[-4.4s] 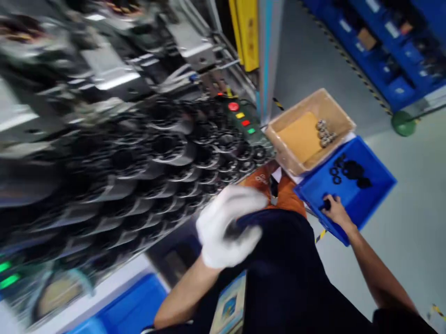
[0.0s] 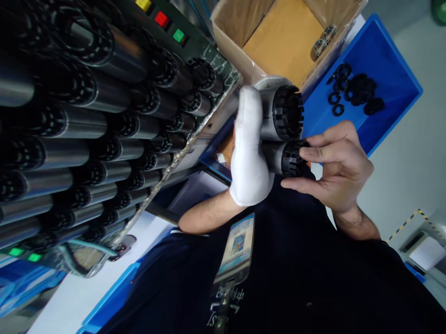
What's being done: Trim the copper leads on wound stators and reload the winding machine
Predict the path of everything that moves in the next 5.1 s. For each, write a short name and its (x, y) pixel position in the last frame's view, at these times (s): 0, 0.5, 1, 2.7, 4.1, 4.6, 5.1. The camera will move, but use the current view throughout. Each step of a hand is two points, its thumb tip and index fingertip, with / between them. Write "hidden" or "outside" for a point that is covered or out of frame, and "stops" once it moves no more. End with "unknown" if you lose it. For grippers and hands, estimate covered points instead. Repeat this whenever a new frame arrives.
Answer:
steel stator core: hidden (253, 128) (274, 161) (277, 137) (266, 121) (262, 124) hidden
steel stator core: hidden (289, 171) (276, 179) (275, 172) (271, 162) (264, 164) hidden
black plastic end cap: hidden hidden hidden (288, 136) (277, 121) (273, 123) hidden
black plastic end cap: hidden hidden hidden (317, 165) (285, 162) (277, 165) hidden
right hand: (278, 185)/(293, 152) (274, 193)/(286, 152) (325, 150)/(318, 142) (283, 159)/(278, 143) (272, 186)/(277, 157) (281, 195)/(282, 157) (267, 252)/(224, 163)

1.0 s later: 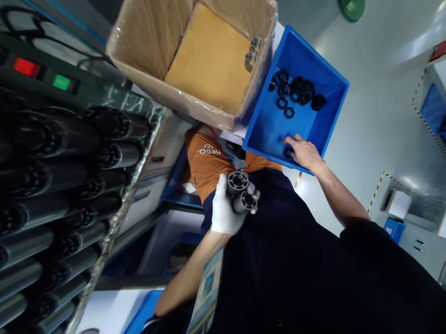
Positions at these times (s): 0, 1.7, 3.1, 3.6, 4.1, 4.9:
steel stator core: (238, 183) (214, 177) (198, 162) (193, 167) hidden hidden
steel stator core: (245, 200) (224, 211) (220, 199) (212, 205) hidden hidden
black plastic end cap: hidden (222, 175) (209, 158) (205, 163) hidden hidden
black plastic end cap: hidden (260, 194) (233, 198) (224, 204) hidden hidden
left hand: (225, 167)/(244, 177) (172, 167)/(210, 153) (140, 146)/(185, 141) (138, 150)/(201, 147) unknown
right hand: (288, 152)/(280, 146) (227, 197)/(213, 186) (228, 224)/(221, 196) (242, 228)/(225, 196) (227, 312)/(147, 237) (255, 184)/(239, 171)

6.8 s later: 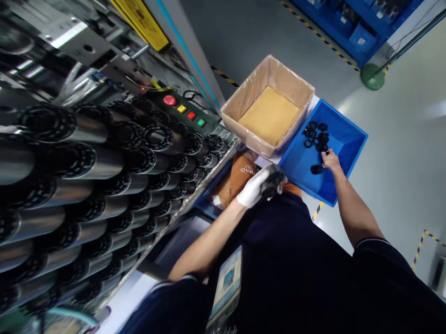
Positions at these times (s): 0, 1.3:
steel stator core: (275, 177) (285, 186)
steel stator core: (269, 191) (284, 205)
left hand: (270, 165)/(282, 165) (271, 180)/(290, 172)

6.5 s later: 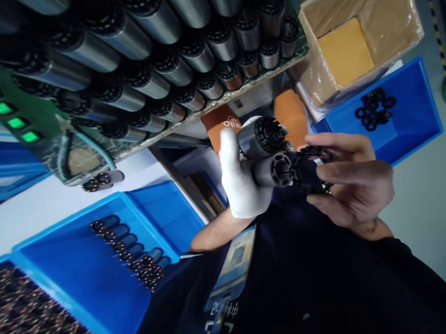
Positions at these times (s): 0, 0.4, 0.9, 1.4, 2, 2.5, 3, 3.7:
steel stator core: (259, 137) (204, 179) (119, 200) (133, 186) outside hidden hidden hidden
steel stator core: (273, 170) (240, 203) (188, 211) (202, 201) (205, 142) (202, 125) outside hidden
black plastic end cap: (270, 134) (213, 174) (125, 195) (132, 180) outside hidden hidden hidden
black plastic end cap: (311, 171) (249, 201) (197, 206) (207, 200) (212, 140) (202, 123) outside hidden
left hand: (218, 118)/(269, 125) (179, 151)/(221, 151) (70, 186)/(164, 153) (92, 171)/(167, 145) (193, 135)/(208, 134) (169, 111)/(200, 102) (176, 63)/(210, 64) (59, 145)/(24, 148)
right hand: (305, 197)/(304, 172) (258, 213)/(242, 198) (238, 215)/(204, 208) (187, 254)/(126, 217) outside unknown

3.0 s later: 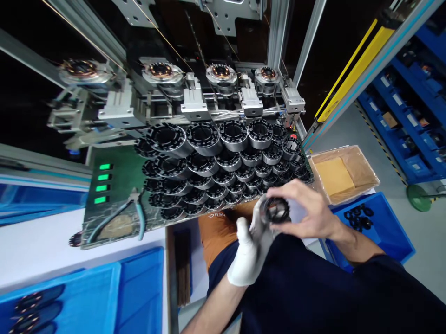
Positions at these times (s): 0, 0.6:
steel stator core: (276, 211) (284, 132)
black plastic end cap: (277, 210) (285, 129)
left hand: (254, 214)/(263, 199) (131, 224)/(103, 221)
right hand: (269, 227)/(267, 194) (284, 154)/(298, 113)

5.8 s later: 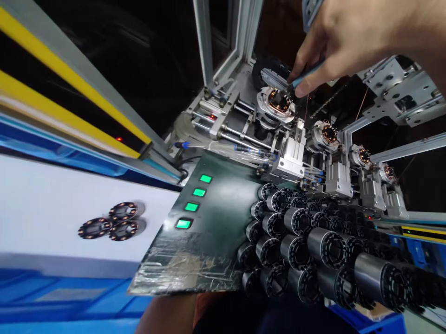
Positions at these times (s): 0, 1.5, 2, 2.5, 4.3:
teal-handled cutting pliers: (300, 80) (196, 285) (153, 315) outside outside
copper-wound stator: (279, 100) (279, 100) (279, 100) (279, 100) (219, 195)
copper-wound stator: (327, 134) (327, 134) (327, 134) (327, 134) (251, 196)
right hand: (302, 81)/(294, 67) outside outside (353, 163)/(344, 147) (257, 206)/(254, 201)

